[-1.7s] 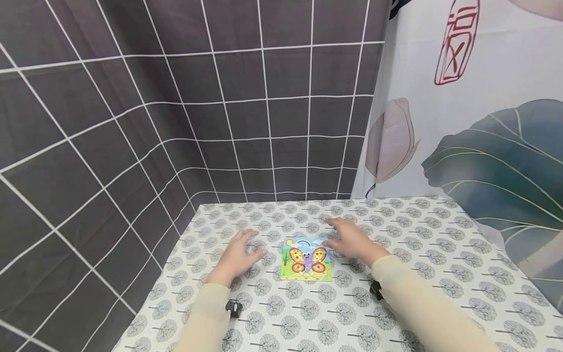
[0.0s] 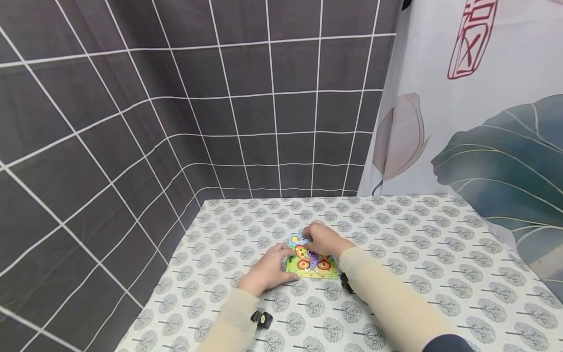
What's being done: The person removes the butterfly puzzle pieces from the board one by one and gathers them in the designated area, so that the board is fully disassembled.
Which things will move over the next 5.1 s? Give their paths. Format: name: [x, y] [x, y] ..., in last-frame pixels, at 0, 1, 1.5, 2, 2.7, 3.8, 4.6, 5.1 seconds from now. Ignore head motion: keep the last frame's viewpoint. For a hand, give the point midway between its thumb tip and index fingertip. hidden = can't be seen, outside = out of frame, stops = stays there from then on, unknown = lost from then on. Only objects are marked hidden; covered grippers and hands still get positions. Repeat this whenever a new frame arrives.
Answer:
puzzle piece with yellow sun: [297, 242] [297, 240] [297, 240] [299, 238] [322, 234] [350, 243] stops
left hand: [301, 267] [302, 267] [302, 267] [302, 267] [302, 267] [302, 268] [303, 267] [314, 271]
right hand: [306, 243] [305, 245] [306, 241] [308, 239] [331, 234] [359, 240] [357, 237] [332, 241]

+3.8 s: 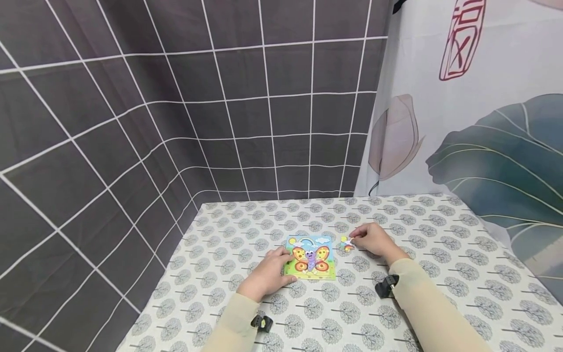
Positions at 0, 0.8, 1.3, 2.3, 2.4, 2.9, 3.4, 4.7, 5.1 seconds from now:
blue puzzle piece with antenna arc: [310, 243] [310, 243] [310, 243] [308, 244] [308, 244] [308, 242] [309, 243] [331, 237] [345, 238]
left hand: [300, 269] [300, 268] [312, 272] stops
right hand: [356, 240] [353, 238] [329, 242] [317, 246] [318, 246] [319, 244] [319, 243] [344, 237] [358, 239]

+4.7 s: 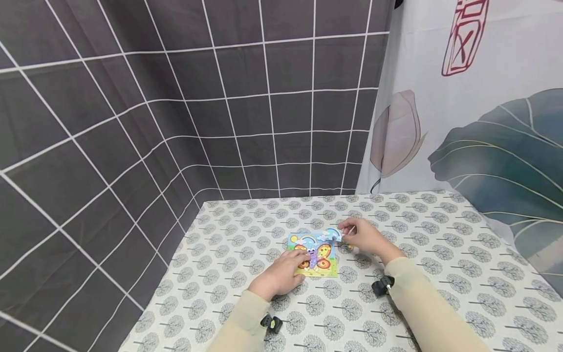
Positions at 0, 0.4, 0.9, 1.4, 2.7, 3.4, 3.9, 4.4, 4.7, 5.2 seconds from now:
blue puzzle piece with antenna arc: [333, 235] [347, 236] [361, 235] [368, 238] [367, 241] hidden hidden hidden hidden hidden
left hand: [312, 267] [312, 267] [312, 267] [312, 267] [318, 267] [325, 268] stops
right hand: [346, 235] [360, 237] [374, 236] [381, 239] [377, 235] [356, 238] [338, 239] [333, 244] stops

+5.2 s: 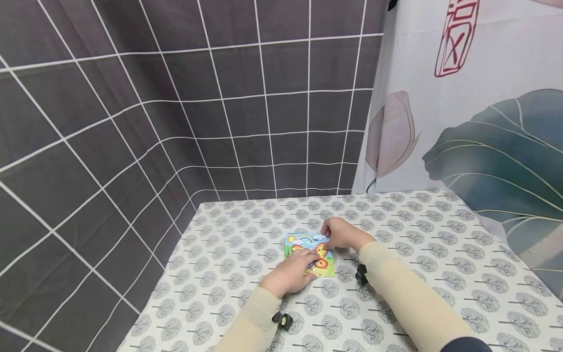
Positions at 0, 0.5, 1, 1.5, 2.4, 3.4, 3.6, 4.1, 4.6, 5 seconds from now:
puzzle piece with cloud and wing tip: [321, 241] [321, 242] [321, 242] [320, 242] [329, 240] [356, 239] [359, 238] [376, 237] [388, 239] [391, 241]
right hand: [328, 244] [326, 245] [327, 246] [328, 246] [338, 243] [362, 242] [366, 240] [382, 239] [394, 242] [399, 245]

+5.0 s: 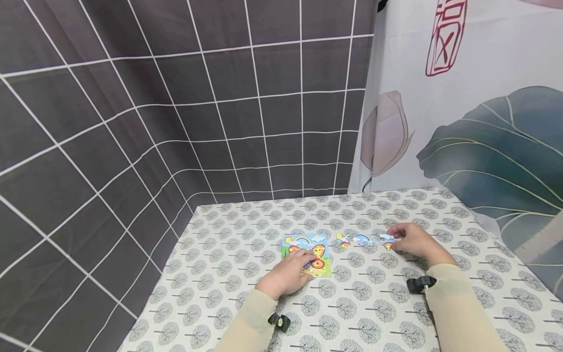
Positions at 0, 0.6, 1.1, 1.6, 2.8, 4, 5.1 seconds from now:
left hand: [319, 267] [319, 269] [311, 271] [300, 273] stops
right hand: [395, 243] [392, 241] [364, 236] [330, 247] [300, 255] [301, 253] [305, 250]

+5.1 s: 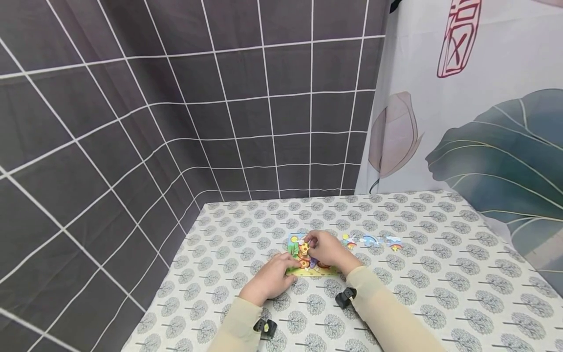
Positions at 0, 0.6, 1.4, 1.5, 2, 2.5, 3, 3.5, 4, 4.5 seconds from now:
puzzle piece with yellow wing and tree: [301, 249] [319, 247] [340, 252] [342, 253] [347, 255] [350, 255] [351, 256] [351, 256] [350, 256] hidden
right hand: [312, 250] [329, 248] [349, 253] [351, 254] [357, 257] [362, 259] [363, 259] [363, 260] [358, 252] [340, 252]

